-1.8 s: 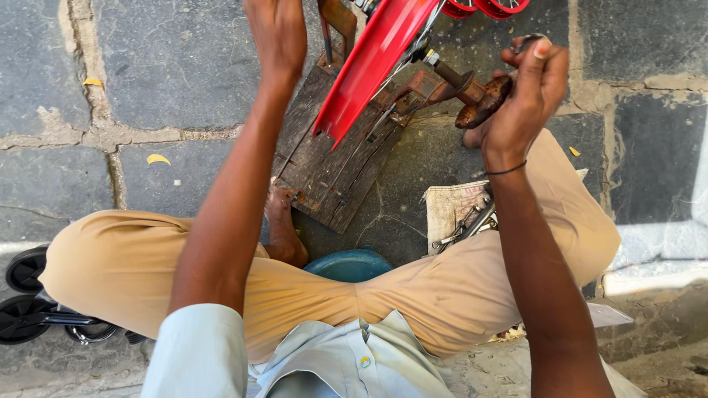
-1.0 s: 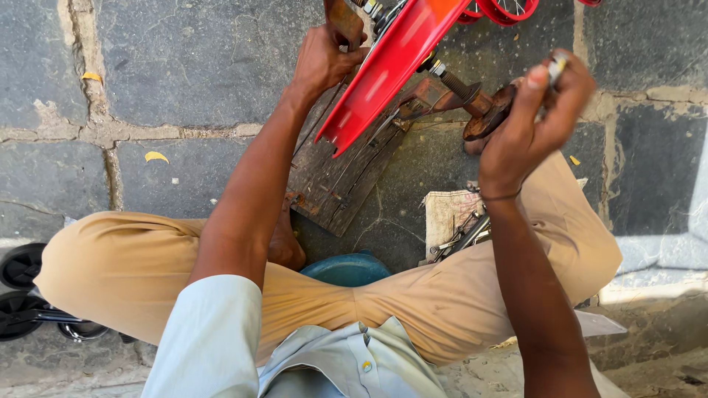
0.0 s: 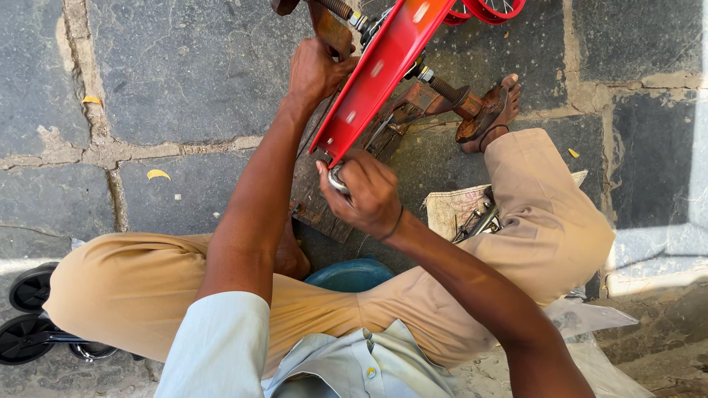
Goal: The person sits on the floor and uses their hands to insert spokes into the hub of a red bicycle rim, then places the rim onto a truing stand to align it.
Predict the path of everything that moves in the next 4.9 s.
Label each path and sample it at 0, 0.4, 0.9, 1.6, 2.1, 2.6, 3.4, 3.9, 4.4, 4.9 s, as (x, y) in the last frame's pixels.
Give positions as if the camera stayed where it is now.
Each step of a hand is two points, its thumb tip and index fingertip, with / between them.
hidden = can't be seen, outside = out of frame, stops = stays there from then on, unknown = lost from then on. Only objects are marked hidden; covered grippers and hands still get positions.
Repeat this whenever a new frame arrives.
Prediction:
red spoked bicycle wheel: (389, 55) (385, 58) (376, 67) (403, 67) (423, 61) (424, 64) (414, 62) (421, 64) (431, 66) (421, 67)
small round metal spoke wrench: (340, 179) (344, 179) (340, 167) (398, 148) (391, 113) (395, 120) (367, 134) (403, 93) (411, 107) (392, 109)
left hand: (355, 57)/(347, 52) (355, 54)/(343, 51) (351, 50)/(339, 47) (346, 158)/(338, 146) (369, 119)/(355, 116) (384, 117)/(380, 110) (379, 106)/(365, 107) (374, 105)/(357, 101) (375, 107)/(357, 81) (370, 107)/(358, 104)
right hand: (323, 163)/(342, 169) (317, 175)/(346, 177) (331, 166)/(338, 148) (395, 163)/(409, 139) (389, 139)/(389, 93) (379, 124)/(404, 115) (362, 151)/(373, 137) (382, 116)/(412, 96) (408, 120)/(418, 85) (380, 129)/(399, 87)

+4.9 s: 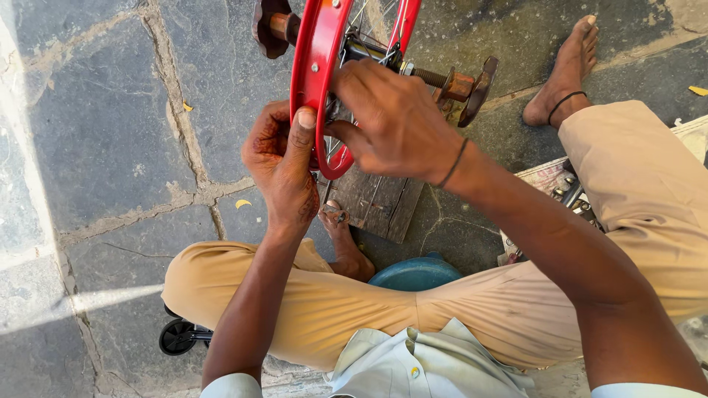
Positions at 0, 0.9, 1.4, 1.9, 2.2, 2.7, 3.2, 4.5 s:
red spoked bicycle wheel: (352, 57) (346, 56) (350, 62) (347, 66) (359, 45) (364, 51) (364, 47) (370, 50)
small round metal spoke wrench: (334, 107) (336, 102) (341, 108) (394, 37) (384, 102) (375, 164) (352, 165) (356, 168)
left hand: (306, 112)/(308, 110) (306, 107)/(317, 96) (312, 111)/(316, 105) (282, 99)/(311, 87) (359, 73)/(347, 53) (377, 46)/(371, 49) (386, 44)/(379, 46) (389, 43)/(383, 47)
right hand: (335, 128)/(326, 85) (337, 125)/(335, 108) (333, 102)/(337, 84) (400, 71)/(398, 37) (392, 193)/(399, 181) (372, 178)/(380, 164) (336, 174)/(345, 158) (342, 167)/(347, 156)

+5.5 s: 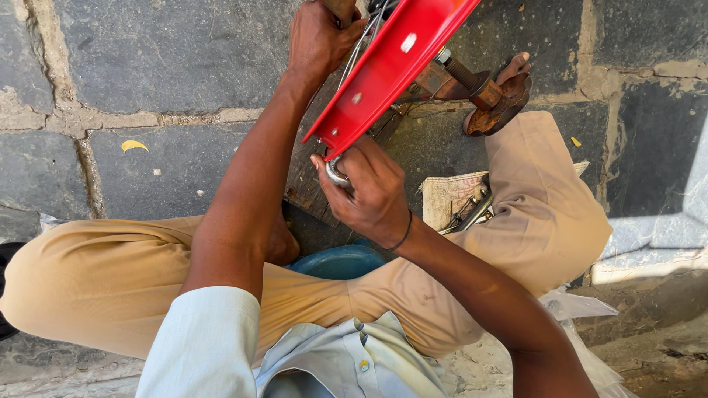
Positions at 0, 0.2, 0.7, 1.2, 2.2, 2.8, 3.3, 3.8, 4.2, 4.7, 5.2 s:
red spoked bicycle wheel: (400, 46) (400, 45) (397, 45) (391, 45) (444, 39) (460, 39) (455, 49) (462, 45) (456, 47) (465, 49) (447, 48)
small round metal spoke wrench: (337, 172) (343, 161) (331, 172) (414, 136) (409, 89) (417, 98) (409, 107) (448, 73) (436, 87) (445, 87) (428, 86)
left hand: (363, 22)/(352, 22) (363, 20)/(351, 23) (358, 20)/(347, 23) (318, 104)/(315, 85) (389, 91)/(380, 76) (407, 92)/(394, 81) (407, 83)/(387, 82) (415, 79)/(388, 70) (408, 87)/(389, 70) (426, 95)/(414, 72) (416, 102)/(408, 78)
right hand: (317, 160)/(338, 159) (326, 156)/(333, 138) (318, 159)/(332, 152) (408, 146)/(422, 137) (389, 107)/(420, 108) (393, 97)/(433, 83) (397, 130)/(420, 114) (434, 103)/(458, 49) (413, 115)/(422, 54) (411, 95)/(452, 93) (398, 93)/(441, 89)

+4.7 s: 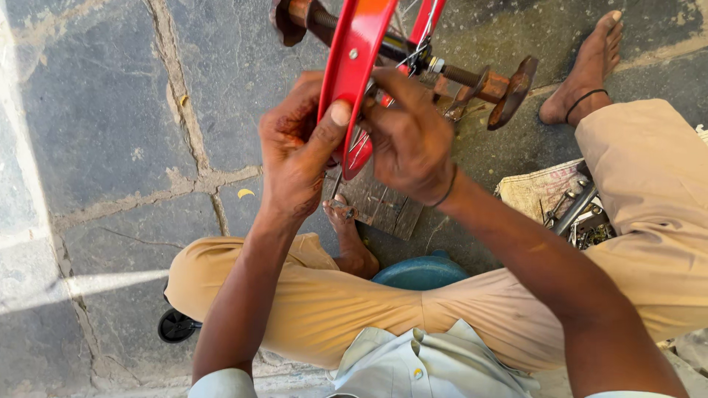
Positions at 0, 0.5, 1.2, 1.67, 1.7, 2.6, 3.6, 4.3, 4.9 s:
small round metal spoke wrench: (373, 91) (369, 93) (358, 143) (380, 88) (380, 89) (374, 110) (360, 141) (378, 88) (370, 107)
left hand: (340, 105)/(347, 87) (339, 112)/(349, 92) (321, 122)/(329, 119) (337, 100)/(334, 111) (336, 101)/(333, 109) (343, 104)/(351, 99) (328, 114)/(329, 100) (342, 103)/(337, 85) (341, 112)/(338, 97)
right hand: (351, 106)/(372, 94) (352, 106)/(372, 93) (347, 163)/(345, 133) (373, 115)/(390, 83) (371, 114)/(385, 81) (356, 118)/(381, 113) (359, 150)/(360, 128) (364, 123)/(358, 70) (355, 101)/(364, 78)

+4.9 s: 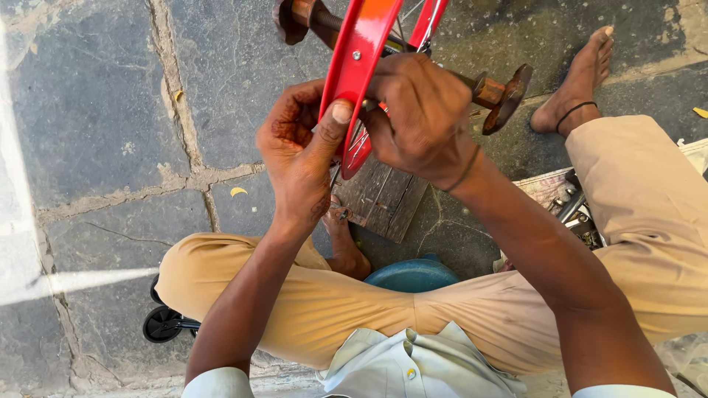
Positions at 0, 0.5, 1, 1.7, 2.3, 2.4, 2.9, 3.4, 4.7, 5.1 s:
red spoked bicycle wheel: (378, 53) (382, 53) (377, 58) (377, 58) (376, 43) (372, 43) (389, 50) (381, 52) (384, 55) (392, 44)
small round metal spoke wrench: (371, 106) (391, 97) (376, 103) (432, 66) (388, 179) (383, 175) (378, 168) (359, 170) (363, 165) (423, 123)
left hand: (342, 109)/(340, 95) (342, 113)/(346, 103) (342, 108)/(339, 101) (301, 97)/(330, 94) (368, 63)/(360, 49) (370, 55)/(363, 47) (378, 56)/(368, 59) (379, 55)/(368, 59) (379, 52)/(367, 58) (341, 129)/(346, 99)
right hand: (355, 100)/(366, 77) (374, 115)/(394, 95) (368, 129)/(360, 84) (413, 85)/(418, 72) (388, 197)/(396, 186) (379, 190)/(389, 180) (367, 177)/(383, 171) (342, 166)/(355, 161) (355, 164)/(359, 155) (406, 138)/(422, 131)

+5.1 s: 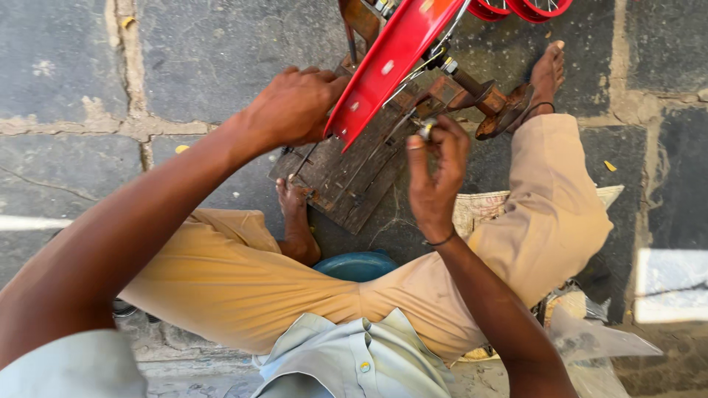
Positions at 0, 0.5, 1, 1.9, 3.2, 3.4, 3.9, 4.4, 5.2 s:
red spoked bicycle wheel: (404, 46) (447, 34) (471, 25) (469, 37) (459, 26) (455, 27) (466, 30) (470, 23) (418, 51)
small round metal spoke wrench: (427, 130) (415, 110) hidden hidden hidden hidden hidden hidden (387, 198)
left hand: (330, 115)/(342, 85) (325, 115)/(349, 110) (392, 103)/(400, 72) (392, 87)/(400, 63) (422, 131)/(400, 63) (421, 133)/(402, 76) (427, 129)/(416, 68) (436, 131)/(419, 70) (256, 37)/(294, 36)
right hand: (410, 141)/(421, 138) (397, 127)/(425, 86) (416, 84)/(442, 68) (432, 79)/(455, 66) (427, 124)/(434, 55) (425, 104)/(414, 54) (406, 95)/(451, 82) (412, 104)/(443, 80) (385, 199)/(390, 185)

